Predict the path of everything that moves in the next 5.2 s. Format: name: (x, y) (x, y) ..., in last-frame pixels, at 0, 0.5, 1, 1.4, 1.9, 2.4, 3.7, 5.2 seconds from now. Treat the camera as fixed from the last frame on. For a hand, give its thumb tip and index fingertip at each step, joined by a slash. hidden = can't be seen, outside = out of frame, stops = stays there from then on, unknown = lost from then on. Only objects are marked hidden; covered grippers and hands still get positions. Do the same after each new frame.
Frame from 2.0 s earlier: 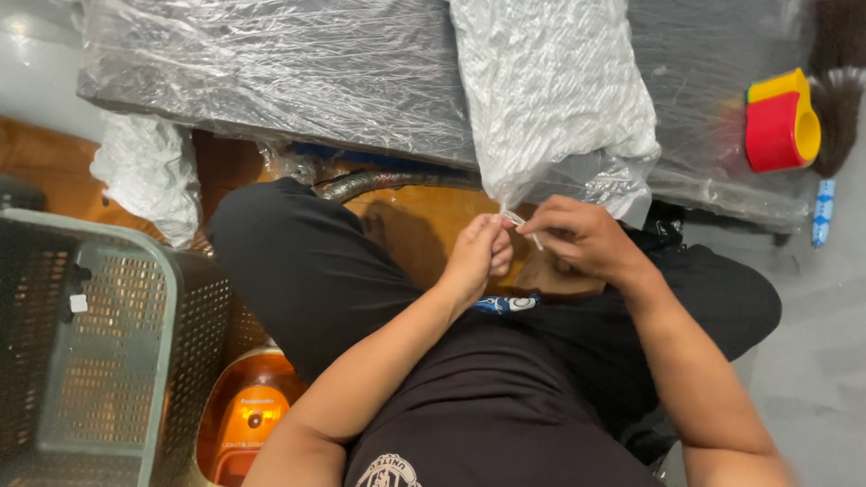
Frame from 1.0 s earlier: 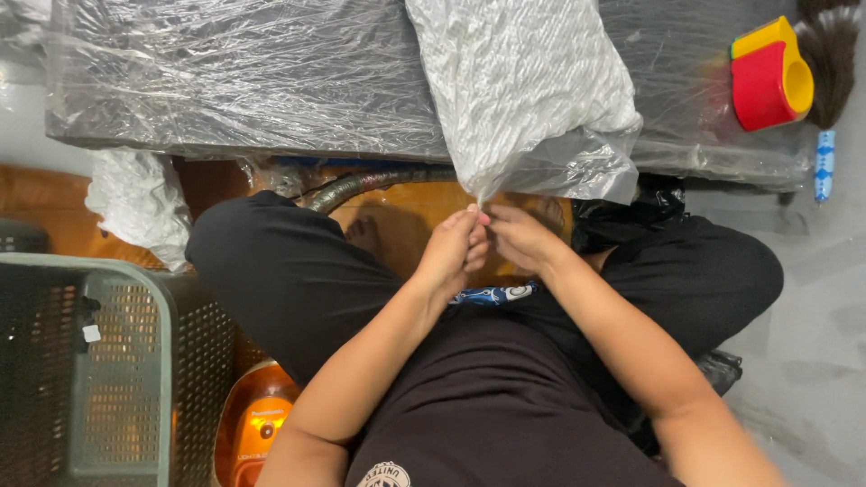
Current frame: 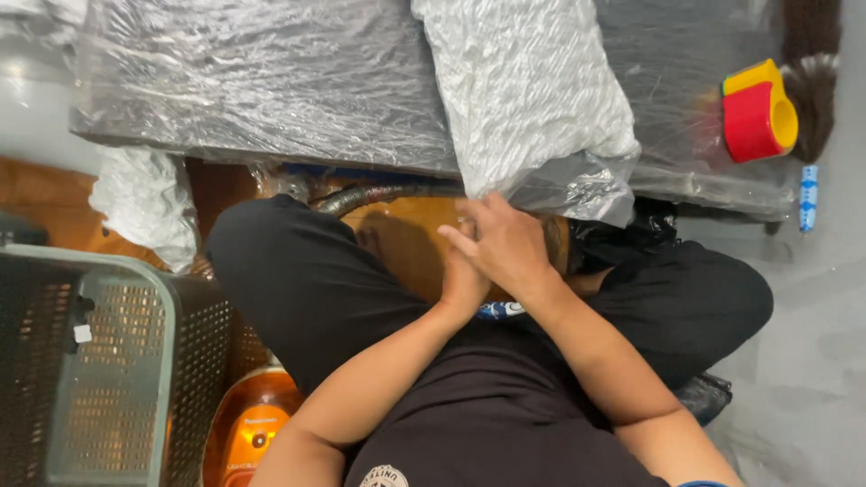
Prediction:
white pillow in clear plastic bag: (528, 81) (531, 80) (547, 86) (556, 89) (552, 79) (555, 78) (522, 44) outside
left hand: (490, 233)/(490, 233) (489, 228)/(499, 244) (498, 231)/(503, 248) (535, 243)/(500, 252) (513, 228)/(518, 219) (507, 236)/(522, 220) (468, 186)/(485, 179) (489, 116)/(458, 102)
right hand: (451, 234)/(464, 211) (514, 234)/(520, 219) (502, 235)/(511, 219) (497, 241)/(501, 223) (497, 227)/(502, 218) (504, 230)/(506, 214) (490, 193)/(507, 149) (515, 149)/(519, 100)

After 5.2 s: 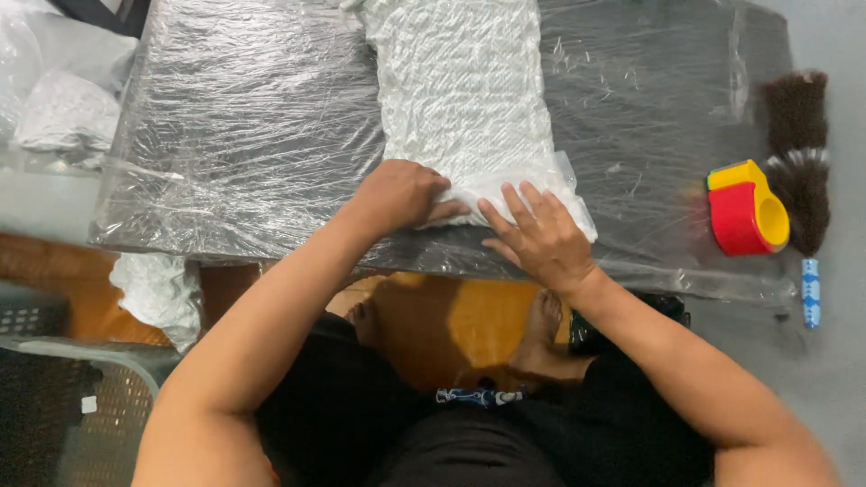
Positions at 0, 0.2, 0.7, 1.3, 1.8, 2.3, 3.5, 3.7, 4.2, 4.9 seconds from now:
white pillow in clear plastic bag: (467, 101) (465, 98) (462, 101) (462, 101) (467, 92) (458, 82) (459, 59) (456, 61) (448, 63) (516, 201)
left hand: (461, 209)/(435, 195) (464, 195)/(441, 181) (465, 179)/(428, 169) (455, 211)/(462, 147) (449, 188)/(457, 137) (464, 163)/(451, 123) (447, 138)/(448, 76) (444, 135)/(447, 77) (451, 131)/(452, 69) (502, 256)/(511, 191)
right hand: (490, 235)/(482, 198) (488, 218)/(482, 171) (490, 187)/(482, 166) (490, 172)/(479, 157) (491, 194)/(484, 129) (501, 172)/(492, 106) (471, 35)/outside outside outside (487, 118)/(513, 91)

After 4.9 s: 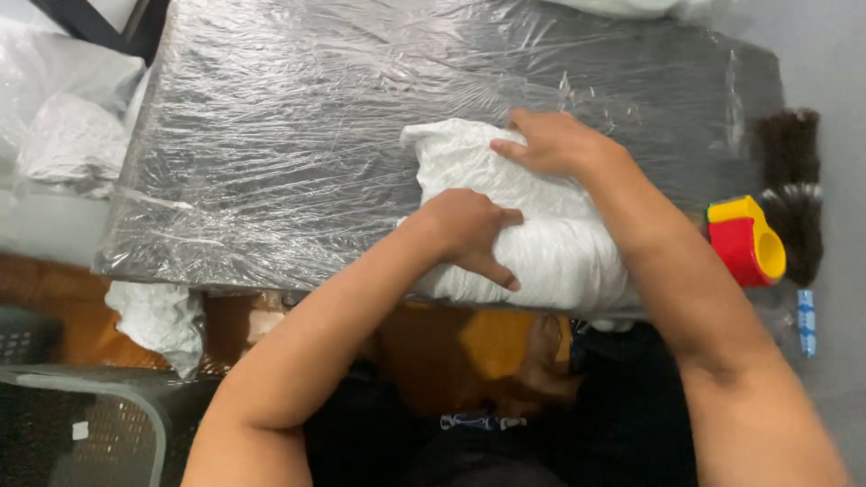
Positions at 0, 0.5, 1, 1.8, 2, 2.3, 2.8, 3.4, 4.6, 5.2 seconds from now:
white pillow in clear plastic bag: (521, 227) (531, 222) (518, 181) (528, 131) (524, 129) (524, 134) (523, 175) (543, 197) (568, 182) (557, 192)
left hand: (509, 283)/(516, 217) (527, 273)/(514, 228) (537, 198)/(523, 151) (549, 88)/(512, 58) (550, 72)/(508, 64) (551, 83)/(504, 75) (548, 222)/(519, 120) (525, 279)/(549, 151) (527, 250)/(562, 149) (524, 250)/(565, 180)
right hand: (492, 147)/(516, 120) (532, 299)/(547, 206) (545, 242)/(534, 155) (526, 53)/(537, 76) (525, 56)/(546, 69) (524, 61)/(528, 78) (535, 144)/(560, 141) (529, 229)/(564, 183) (583, 252)/(601, 164) (570, 246)/(603, 189)

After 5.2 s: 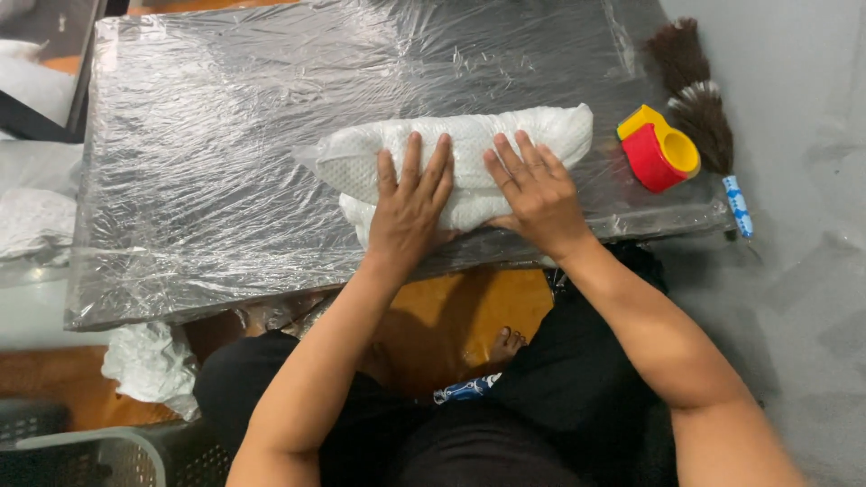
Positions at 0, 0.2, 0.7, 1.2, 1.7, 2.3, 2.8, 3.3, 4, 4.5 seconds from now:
white pillow in clear plastic bag: (453, 168) (452, 167) (459, 175) (466, 166) (467, 165) (469, 176) (455, 182) (455, 181) (452, 156) (451, 175)
red and yellow tape dispenser: (658, 150) (658, 150) (658, 150) (659, 132) (695, 112) (694, 56) (519, 109) (504, 127) (502, 193) (537, 164)
left hand: (446, 230)/(452, 154) (446, 231)/(467, 158) (456, 225)/(476, 175) (453, 211)/(473, 181) (426, 204)/(473, 180) (440, 206)/(485, 186) (451, 209)/(479, 181) (459, 207)/(473, 171) (452, 173)/(448, 136) (440, 198)/(448, 164)
right hand: (487, 216)/(484, 152) (483, 214)/(486, 154) (494, 223)/(507, 155) (648, 151)/(690, 128) (718, 110)/(717, 110) outside/(710, 4) (519, 52)/(517, 79) (496, 69)/(499, 107) (497, 169)/(496, 188) (567, 126)/(545, 145)

